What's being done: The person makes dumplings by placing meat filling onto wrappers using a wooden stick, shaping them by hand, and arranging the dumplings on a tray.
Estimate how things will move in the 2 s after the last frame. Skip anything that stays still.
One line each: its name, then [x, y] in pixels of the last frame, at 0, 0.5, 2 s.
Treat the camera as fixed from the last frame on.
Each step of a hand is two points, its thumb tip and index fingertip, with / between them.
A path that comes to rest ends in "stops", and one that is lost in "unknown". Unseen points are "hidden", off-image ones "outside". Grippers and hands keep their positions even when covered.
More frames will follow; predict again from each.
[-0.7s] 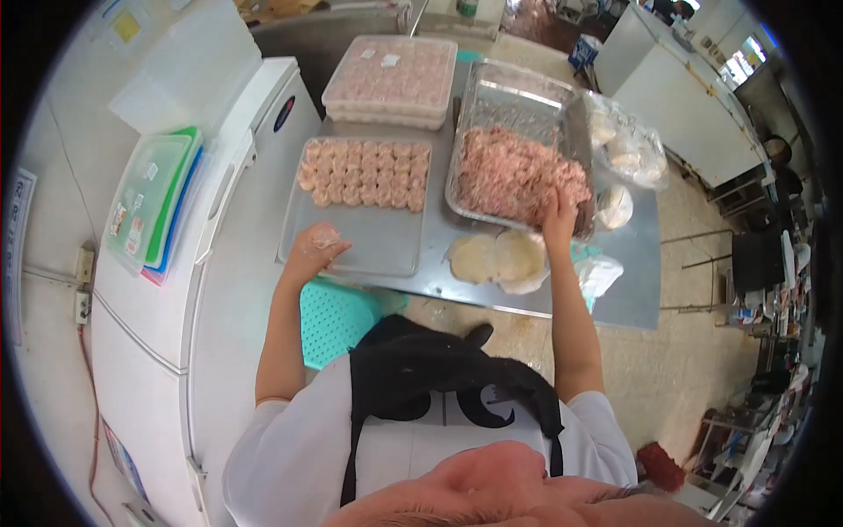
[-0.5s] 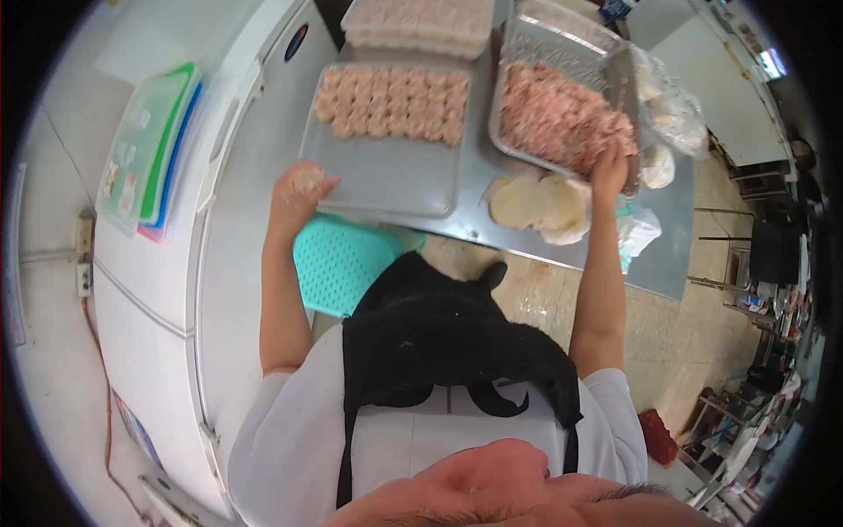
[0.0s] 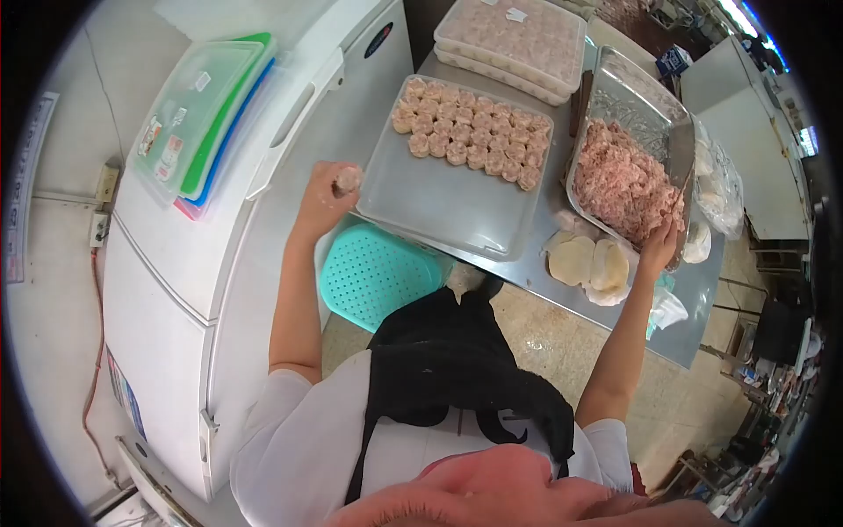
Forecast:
meat-filled dumpling: [348, 179] [403, 139] [506, 167]
wooden stick: [681, 195] [677, 183] [675, 240]
round dumpling wrapper: [570, 261] [570, 261] [599, 265]
left hand: [354, 189]/[351, 166] [403, 152]/[399, 124] [617, 293]/[621, 288]
right hand: [669, 217]/[662, 211] [664, 214]/[659, 210] [678, 254]/[680, 249]

